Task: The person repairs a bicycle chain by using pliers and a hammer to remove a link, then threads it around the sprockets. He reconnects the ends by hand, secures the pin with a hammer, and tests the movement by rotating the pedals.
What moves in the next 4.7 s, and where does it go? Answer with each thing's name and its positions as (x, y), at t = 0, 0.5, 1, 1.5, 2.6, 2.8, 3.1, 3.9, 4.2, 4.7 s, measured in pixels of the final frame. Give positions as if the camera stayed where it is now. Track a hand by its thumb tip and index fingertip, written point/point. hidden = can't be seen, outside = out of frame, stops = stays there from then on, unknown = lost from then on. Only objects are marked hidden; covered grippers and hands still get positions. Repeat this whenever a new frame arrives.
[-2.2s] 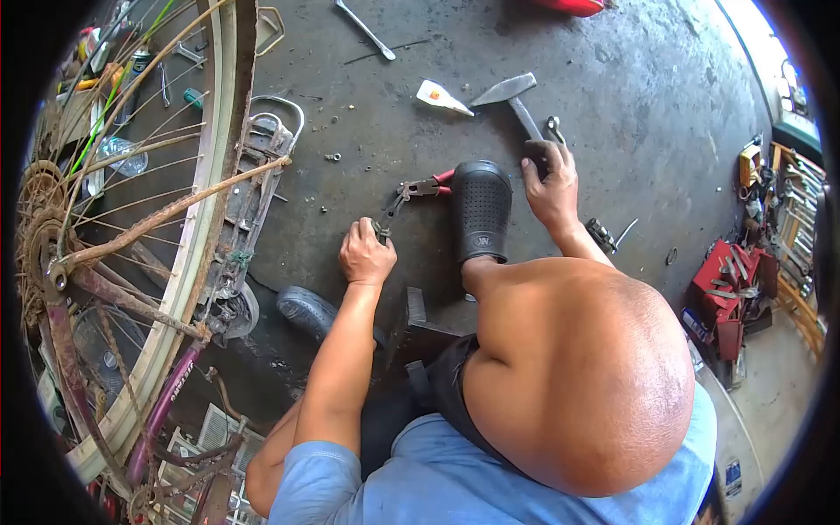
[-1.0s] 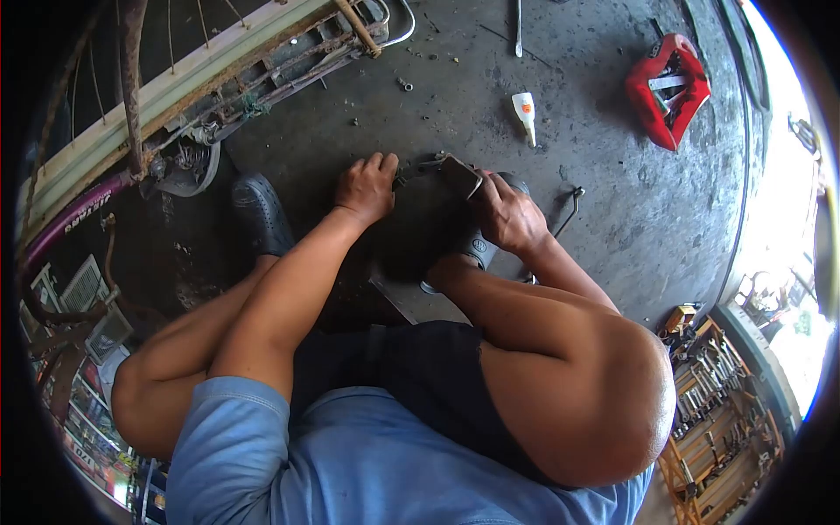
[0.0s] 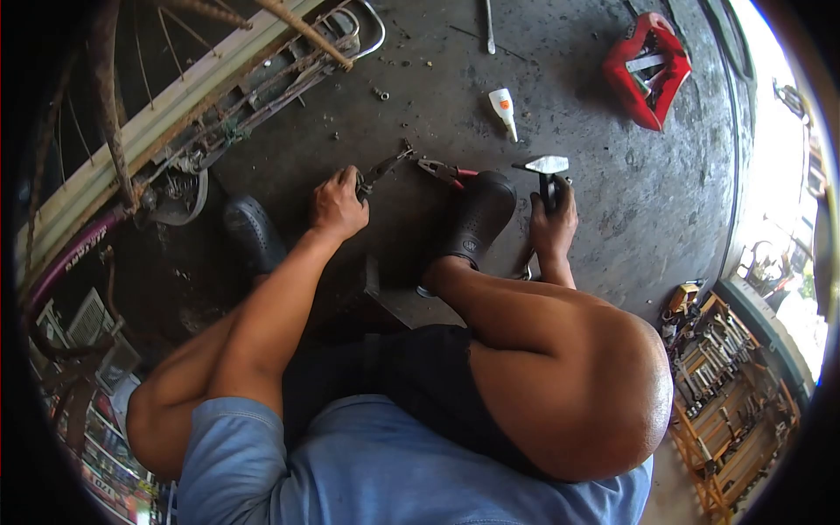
steel hammer: (547, 181) (566, 197) (574, 197) (574, 197) (574, 197) hidden hidden hidden hidden hidden
dark-handled pliers: (373, 176) (370, 179) (385, 189) (336, 197) stops
small chain link: (407, 148) (407, 148) (422, 149) (443, 151) hidden hidden hidden hidden hidden hidden
left hand: (362, 199)/(355, 176) (355, 202)/(348, 181) (377, 193)/(373, 167) (442, 155)/(445, 144) (579, 99)/(580, 78) unknown
right hand: (537, 197)/(555, 177) (547, 196)/(564, 178) (417, 159)/(419, 138) (452, 161)/(450, 150) (609, 106)/(616, 88) unknown

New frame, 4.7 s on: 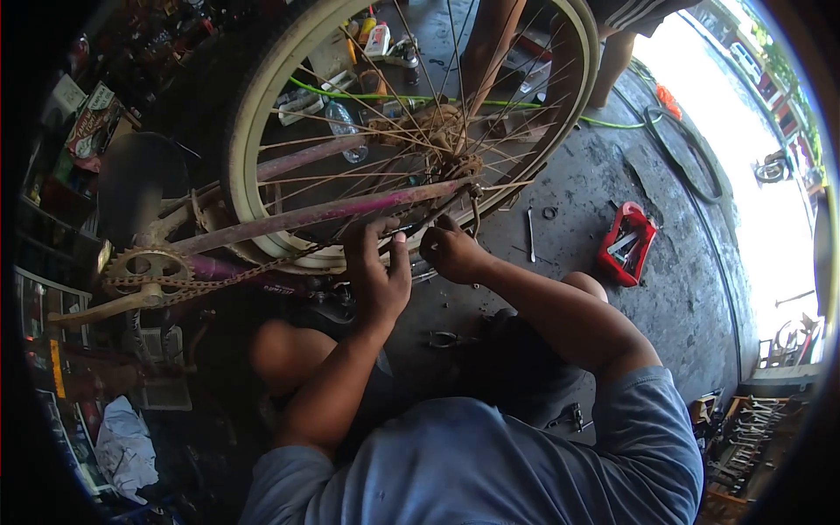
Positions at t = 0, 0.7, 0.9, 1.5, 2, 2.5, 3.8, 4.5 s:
rusty bicycle chain: (308, 253) (296, 269) (295, 273) (278, 270) (268, 274) (255, 282) hidden hidden
left hand: (397, 234)/(394, 224) (394, 223)/(388, 207) (381, 212)/(369, 204) (355, 208)/(343, 182) (349, 203)/(320, 185) (340, 212)/(313, 197) (293, 220)/(288, 204) (277, 242)/(264, 214)
right hand: (428, 258)/(425, 249) (422, 237)/(420, 236) (414, 248)/(410, 246) (373, 190)/(358, 175) (346, 200)/(333, 185) (339, 204)/(319, 186) (359, 165)/(353, 147) (273, 257)/(257, 223)

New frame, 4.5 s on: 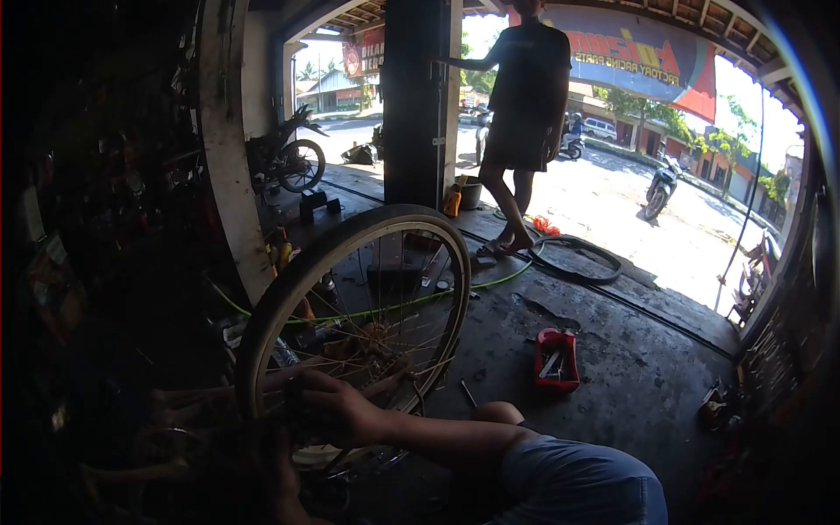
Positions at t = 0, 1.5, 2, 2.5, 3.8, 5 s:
left hand: (282, 431)/(266, 413) (260, 437)/(248, 423) (276, 435)/(269, 427) (282, 432)/(274, 423) (279, 433)/(273, 421) (284, 420)/(278, 416)
right hand: (298, 429)/(286, 407) (294, 422)/(284, 406) (292, 426)/(281, 416) (296, 427)/(284, 414) (297, 428)/(288, 414) (293, 411)/(293, 405)

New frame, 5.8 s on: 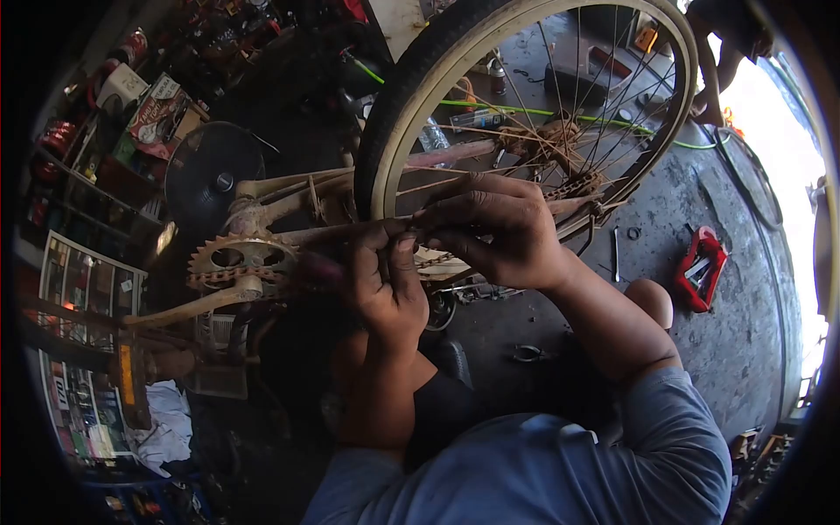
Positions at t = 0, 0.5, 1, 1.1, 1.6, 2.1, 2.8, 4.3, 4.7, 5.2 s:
rusty bicycle chain: (420, 245) (426, 239) (433, 245) (432, 246) (437, 253) (327, 293) (346, 291) (446, 260) (434, 259) (374, 276)
left hand: (401, 237)/(397, 222) (414, 238)/(407, 223) (417, 250)/(419, 229) (421, 255)/(412, 231) (439, 259)/(416, 241) (445, 266)/(426, 240) (461, 259)/(452, 235) (434, 266)/(428, 246) (424, 268)/(418, 253) (277, 307)/(269, 294)
right hand: (436, 244)/(427, 217) (441, 240)/(432, 210) (448, 240)/(434, 217) (446, 242)/(436, 223) (456, 256)/(441, 233) (460, 248)/(437, 243) (461, 255)/(469, 231) (459, 267)/(456, 246) (452, 271)/(445, 252) (434, 263)/(430, 247)

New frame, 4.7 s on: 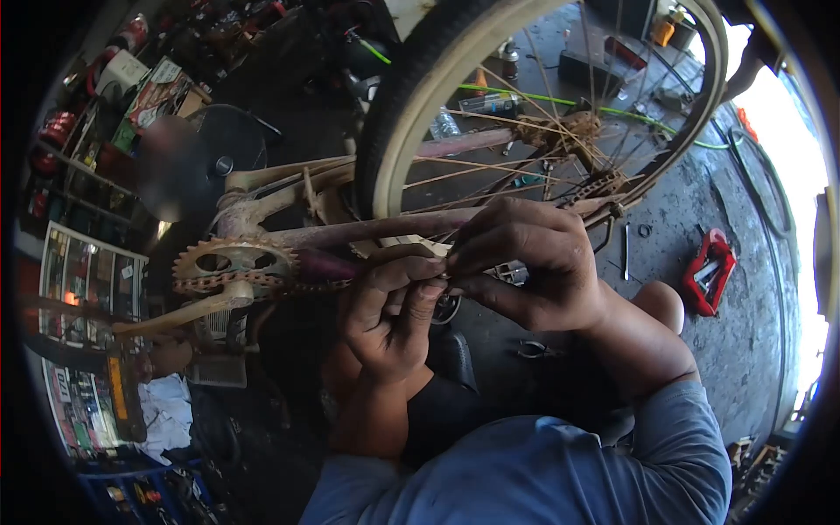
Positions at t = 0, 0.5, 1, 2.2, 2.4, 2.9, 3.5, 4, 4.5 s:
rusty bicycle chain: (446, 272) (376, 288) (377, 303) (367, 345) (366, 337) (410, 330) (411, 228) (412, 215) (411, 211)
bicycle crank with chainring and pedal: (231, 287) (231, 287) (231, 287) (210, 319) (178, 329) (193, 317) (208, 287) stops
left hand: (433, 280)/(427, 263) (266, 325)/(257, 310) (307, 284)/(295, 289) (217, 212)/(234, 191) (355, 236)/(375, 205) (381, 256)/(385, 200) (383, 231)/(381, 201) (378, 225)/(386, 197) (373, 212)/(396, 184)
right hand: (466, 286)/(459, 266) (445, 275)/(441, 259) (449, 281)/(449, 269) (458, 282)/(462, 266) (452, 287)/(455, 271) (450, 255)/(442, 230) (447, 240)/(435, 210) (447, 232)/(434, 197) (446, 229)/(432, 195)

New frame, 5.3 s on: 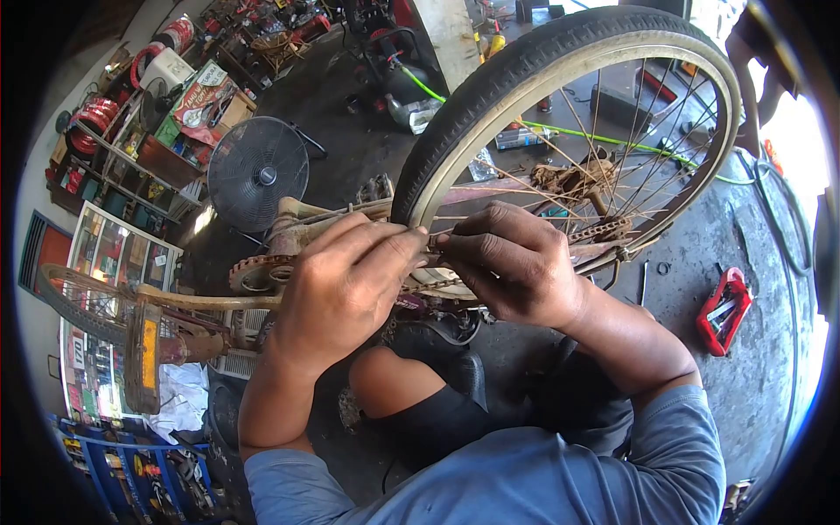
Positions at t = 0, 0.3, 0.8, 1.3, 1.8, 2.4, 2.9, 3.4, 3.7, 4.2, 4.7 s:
left hand: (408, 258)/(416, 229) (411, 265)/(427, 244) (416, 266)/(431, 246) (423, 268)/(426, 261) (423, 264)/(413, 268) (430, 267)/(417, 263) (431, 264)/(417, 251) (425, 257)/(411, 233) (425, 261)/(406, 244) (418, 259)/(405, 241) (415, 261)/(407, 242)
right hand: (459, 263)/(446, 242) (457, 268)/(451, 247) (458, 265)/(466, 258) (458, 269)/(459, 254) (454, 268)/(452, 266) (449, 262)/(450, 259) (466, 265)/(457, 236) (457, 264)/(443, 233) stops

